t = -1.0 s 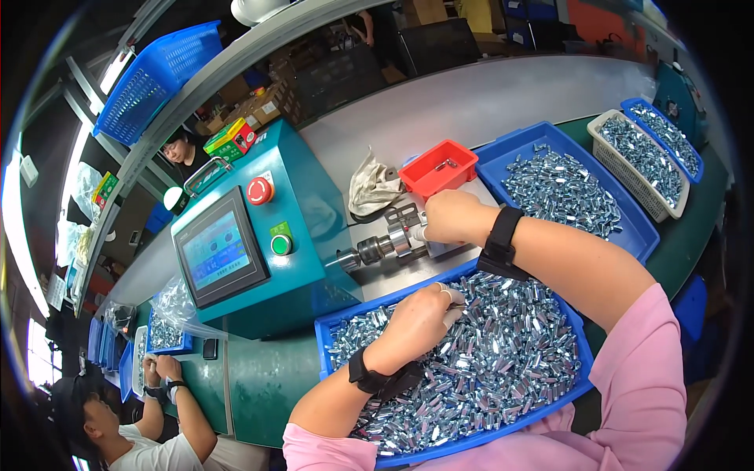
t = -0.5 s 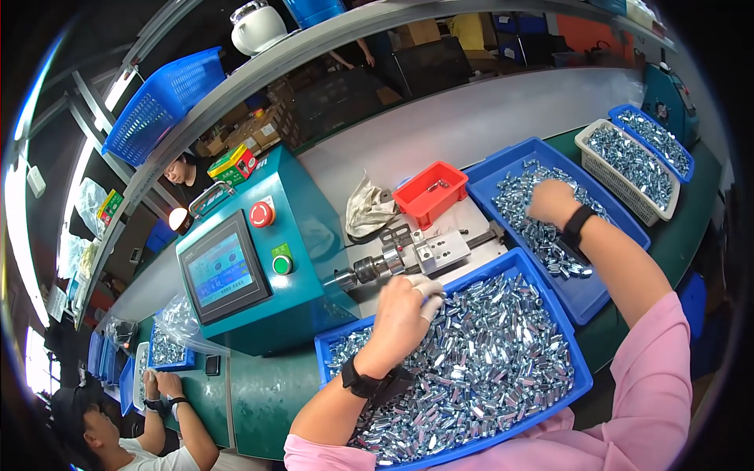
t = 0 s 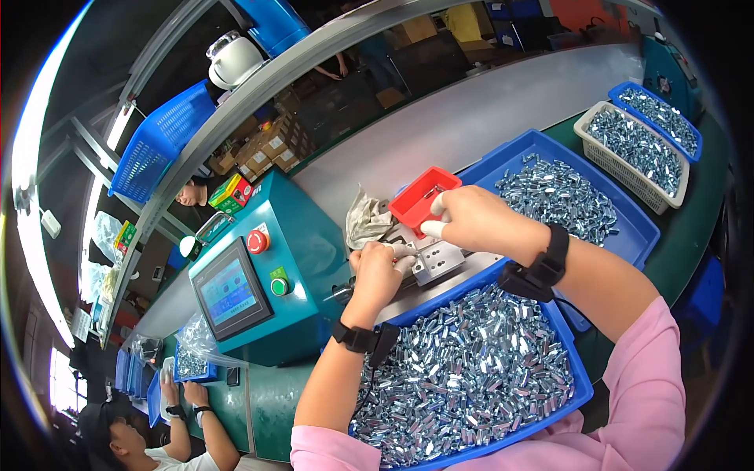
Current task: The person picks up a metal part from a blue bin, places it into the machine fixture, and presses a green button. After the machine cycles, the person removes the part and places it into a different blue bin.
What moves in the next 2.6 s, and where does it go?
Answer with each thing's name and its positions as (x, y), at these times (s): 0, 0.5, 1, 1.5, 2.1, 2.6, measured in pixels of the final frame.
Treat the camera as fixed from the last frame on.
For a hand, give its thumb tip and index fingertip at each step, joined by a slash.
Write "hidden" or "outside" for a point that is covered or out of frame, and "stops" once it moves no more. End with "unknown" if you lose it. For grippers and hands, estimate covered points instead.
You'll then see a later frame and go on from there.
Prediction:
small silver metal part: (411, 260) (400, 272) (400, 272) (400, 272) (412, 256) (513, 226)
small silver metal part: hidden hidden (458, 316) (459, 309) (441, 318) (411, 253)
left hand: (411, 261)/(410, 253) (453, 326)/(453, 313) (453, 324)/(451, 320) (455, 321)/(451, 317) (447, 322)/(441, 314) (414, 257)/(411, 246)
right hand: (435, 227)/(446, 216) (426, 282)/(420, 271) (426, 299)/(418, 276) (428, 285)/(428, 276) (417, 250)/(436, 237) (517, 226)/(528, 220)

